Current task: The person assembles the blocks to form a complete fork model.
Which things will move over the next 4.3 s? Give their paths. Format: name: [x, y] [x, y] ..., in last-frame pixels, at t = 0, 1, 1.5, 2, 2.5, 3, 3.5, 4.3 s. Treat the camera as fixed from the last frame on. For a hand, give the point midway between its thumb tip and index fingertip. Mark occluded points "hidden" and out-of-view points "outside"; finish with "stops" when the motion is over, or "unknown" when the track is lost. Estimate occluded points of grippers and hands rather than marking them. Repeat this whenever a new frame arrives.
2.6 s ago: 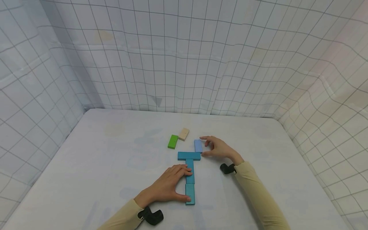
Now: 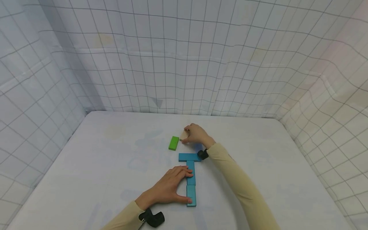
beige wooden block: [185, 135] [189, 137] [189, 137] [189, 137] [190, 139] [191, 141] stops
right hand: [177, 136] [182, 137] [182, 135] [181, 134] [182, 136] [183, 137] [185, 139] [185, 141]

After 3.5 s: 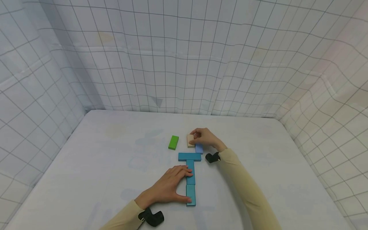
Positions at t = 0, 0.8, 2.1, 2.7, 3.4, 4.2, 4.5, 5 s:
right hand: [184, 139] [185, 141] [185, 144] [184, 144] [185, 145] [185, 145] [184, 146] [184, 151]

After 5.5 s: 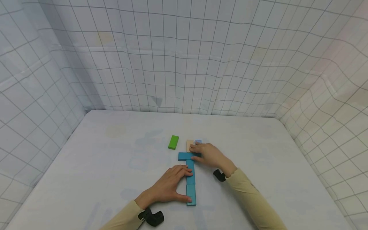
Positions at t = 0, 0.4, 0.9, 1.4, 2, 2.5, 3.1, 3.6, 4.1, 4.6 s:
left hand: [186, 187] [186, 187] [186, 187] [187, 187] [187, 187] [188, 188] [182, 175] [170, 143] [171, 139] [176, 141]

